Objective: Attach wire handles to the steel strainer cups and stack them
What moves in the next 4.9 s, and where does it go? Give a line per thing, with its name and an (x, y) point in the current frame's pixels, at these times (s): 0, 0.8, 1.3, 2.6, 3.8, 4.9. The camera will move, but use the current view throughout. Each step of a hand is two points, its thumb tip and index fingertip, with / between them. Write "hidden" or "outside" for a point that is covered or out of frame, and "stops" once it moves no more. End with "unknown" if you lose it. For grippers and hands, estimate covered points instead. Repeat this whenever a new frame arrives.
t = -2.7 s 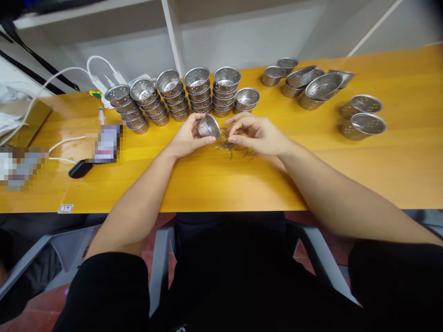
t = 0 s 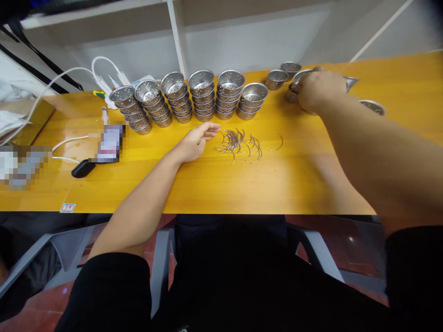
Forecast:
perforated steel strainer cup: (300, 78) (222, 120) (215, 129) (217, 130) (213, 129) (271, 78)
left hand: (204, 146)/(218, 129) (213, 129)/(224, 120) (201, 107)/(218, 128) (222, 141)/(218, 120) (217, 141)/(212, 118) (219, 143)/(217, 123)
right hand: (301, 96)/(299, 90) (212, 138)/(224, 136) (221, 148)/(211, 144) (220, 139)/(222, 134) (226, 138)/(229, 134) (260, 85)/(264, 76)

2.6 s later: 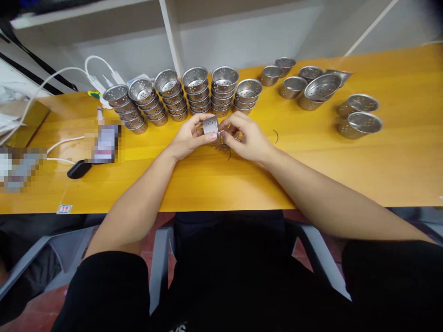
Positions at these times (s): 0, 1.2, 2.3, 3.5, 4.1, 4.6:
perforated steel strainer cup: (210, 127) (207, 127) (263, 74) (250, 84) stops
perforated steel strainer cup: (293, 87) (293, 87) hidden (289, 88) (310, 36) (210, 122)
left hand: (217, 138)/(213, 118) (213, 139)/(208, 116) (215, 141)/(213, 121) (212, 140)/(212, 123) (213, 139)/(211, 123) (212, 126)/(213, 115)
right hand: (215, 137)/(218, 132) (221, 135)/(225, 132) (254, 82)/(258, 73) (293, 93)/(291, 94) (295, 60)/(296, 56) (206, 144)/(222, 137)

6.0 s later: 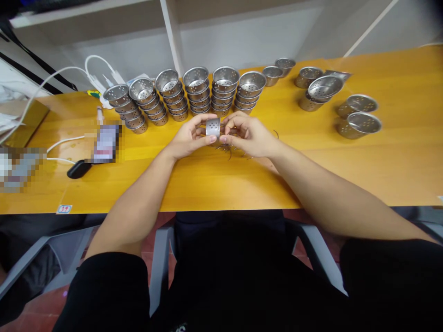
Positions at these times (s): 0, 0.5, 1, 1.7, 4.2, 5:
perforated steel strainer cup: (213, 128) (213, 129) (210, 121) hidden (254, 76) (254, 76)
perforated steel strainer cup: (271, 76) (271, 76) (271, 76) hidden (236, 95) (211, 128)
left hand: (215, 142)/(216, 118) (213, 143)/(213, 117) (211, 131)/(202, 113) (215, 137)/(211, 118) (217, 141)/(215, 115) (218, 138)/(213, 124)

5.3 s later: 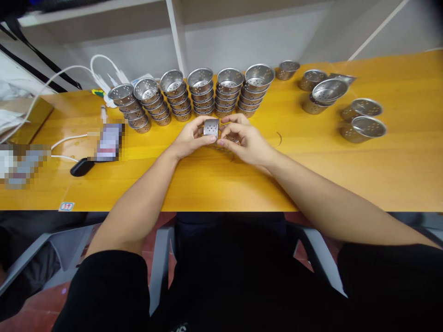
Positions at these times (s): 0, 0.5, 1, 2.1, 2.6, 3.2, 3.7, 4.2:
perforated steel strainer cup: (211, 129) (212, 132) (212, 124) (314, 52) (271, 104) stops
perforated steel strainer cup: (329, 90) (329, 90) (329, 90) (329, 90) (329, 90) (327, 90) (346, 68) hidden
perforated steel strainer cup: hidden hidden hidden hidden hidden hidden (318, 84) (215, 124)
left hand: (217, 142)/(216, 123) (218, 146)/(215, 124) (216, 138)/(206, 107) (218, 140)/(216, 120) (216, 140)/(216, 125) (214, 139)/(216, 126) (215, 139)/(216, 126) (221, 142)/(216, 103)
right hand: (217, 144)/(219, 143) (218, 146)/(223, 144) (228, 149)/(233, 144) (297, 77)/(300, 72) (261, 112)/(269, 111) (300, 109)/(311, 100) (324, 94)/(325, 77) (225, 137)/(229, 129)

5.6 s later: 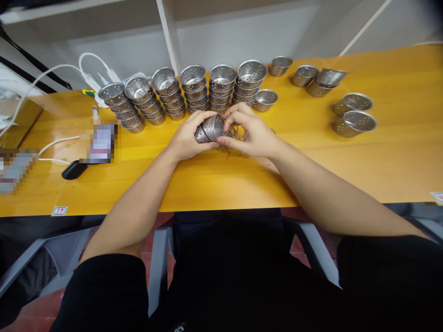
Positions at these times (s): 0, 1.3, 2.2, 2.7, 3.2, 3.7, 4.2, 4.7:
perforated steel strainer cup: (214, 127) (212, 128) (213, 128) (212, 127) (211, 120) (215, 120) (311, 44) (269, 90)
left hand: (223, 148)/(217, 116) (218, 147)/(215, 116) (218, 148)/(216, 117) (218, 148)/(213, 115) (215, 143)/(208, 107) (216, 143)/(212, 109) (217, 149)/(206, 105) (217, 147)/(207, 110)
right hand: (216, 146)/(224, 133) (217, 145)/(222, 137) (216, 145)/(223, 137) (219, 143)/(225, 137) (220, 150)/(222, 143) (219, 140)/(216, 130) (299, 74)/(289, 71) (266, 103)/(263, 101)

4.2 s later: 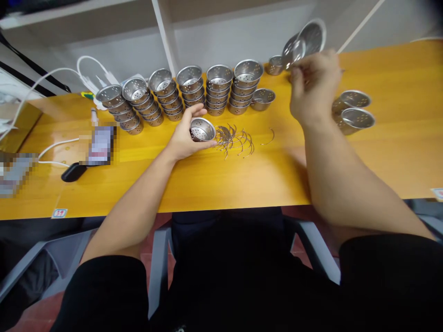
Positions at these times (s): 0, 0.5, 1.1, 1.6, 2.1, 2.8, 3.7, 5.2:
perforated steel strainer cup: (307, 42) (267, 89) (266, 92) (266, 92) (266, 92) (266, 92) (266, 92) hidden
perforated steel strainer cup: (202, 130) (202, 129) (204, 128) (208, 128) (209, 130) (200, 120) (300, 55) (269, 86)
left hand: (215, 148)/(204, 106) (216, 147)/(204, 111) (217, 147)/(204, 115) (220, 147)/(213, 116) (218, 150)/(214, 117) (214, 137)/(201, 109) (212, 140)/(208, 109) (209, 141)/(208, 116)
right hand: (296, 72)/(286, 70) (265, 102)/(261, 100) (224, 127)/(219, 119) (211, 141)/(217, 130) (211, 147)/(217, 136) (217, 147)/(223, 137) (278, 69)/(305, 35) unknown

